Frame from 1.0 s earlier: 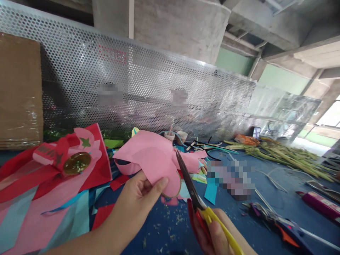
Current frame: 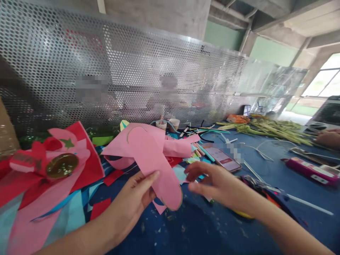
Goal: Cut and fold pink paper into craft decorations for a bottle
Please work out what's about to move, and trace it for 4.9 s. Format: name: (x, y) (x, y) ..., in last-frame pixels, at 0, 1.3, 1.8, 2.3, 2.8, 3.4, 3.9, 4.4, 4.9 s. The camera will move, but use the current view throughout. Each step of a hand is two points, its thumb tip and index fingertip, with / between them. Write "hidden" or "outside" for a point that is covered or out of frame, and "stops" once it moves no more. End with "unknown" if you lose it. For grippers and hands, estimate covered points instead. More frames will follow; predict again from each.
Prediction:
rounded pink paper cutout: (155, 166) (174, 199) (169, 191) (169, 184) (170, 186) (167, 192) (164, 194) (169, 222) (174, 234)
left hand: (163, 170)/(163, 170) (176, 198)/(179, 182) (172, 186)/(174, 177) (169, 179)/(170, 167) (169, 181)/(169, 168) (165, 174)/(166, 177) (160, 171)/(158, 183) (171, 193)/(170, 204) (173, 198)/(172, 212)
right hand: (187, 182)/(186, 177) (185, 192)/(184, 194) (176, 207)/(170, 211) (176, 186)/(184, 198) (172, 200)/(179, 203) (173, 203)/(179, 209) (170, 210)/(183, 207) (181, 189)/(175, 189) (177, 194)/(181, 203)

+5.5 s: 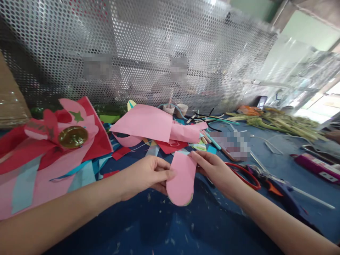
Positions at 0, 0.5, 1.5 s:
rounded pink paper cutout: (181, 178) (182, 173) (174, 167)
left hand: (186, 177)/(178, 183) (180, 156)/(180, 174) (177, 156)/(175, 161)

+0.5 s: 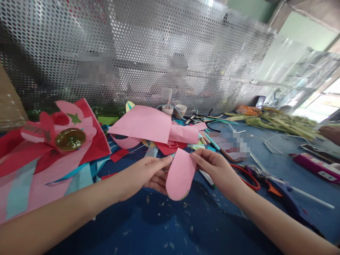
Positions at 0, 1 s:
rounded pink paper cutout: (181, 175) (172, 169)
left hand: (178, 158)/(179, 177) (175, 158)/(174, 163)

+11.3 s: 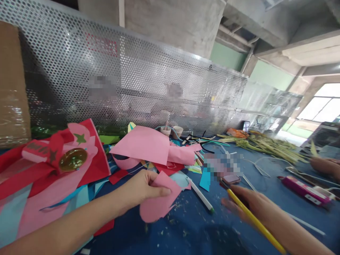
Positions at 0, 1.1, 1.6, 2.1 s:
scissors with red and yellow handles: (237, 200) (228, 195) stops
rounded pink paper cutout: (158, 199) (159, 184) (161, 182) (155, 181)
rounded pink paper cutout: hidden (182, 178) (178, 181) (168, 182)
left hand: (173, 193)/(168, 195) (162, 170)/(163, 171) (162, 175)/(158, 173) (165, 176)/(166, 169)
right hand: (222, 201)/(227, 204) (181, 170)/(181, 170) (180, 174)/(179, 173) (175, 190)/(168, 191)

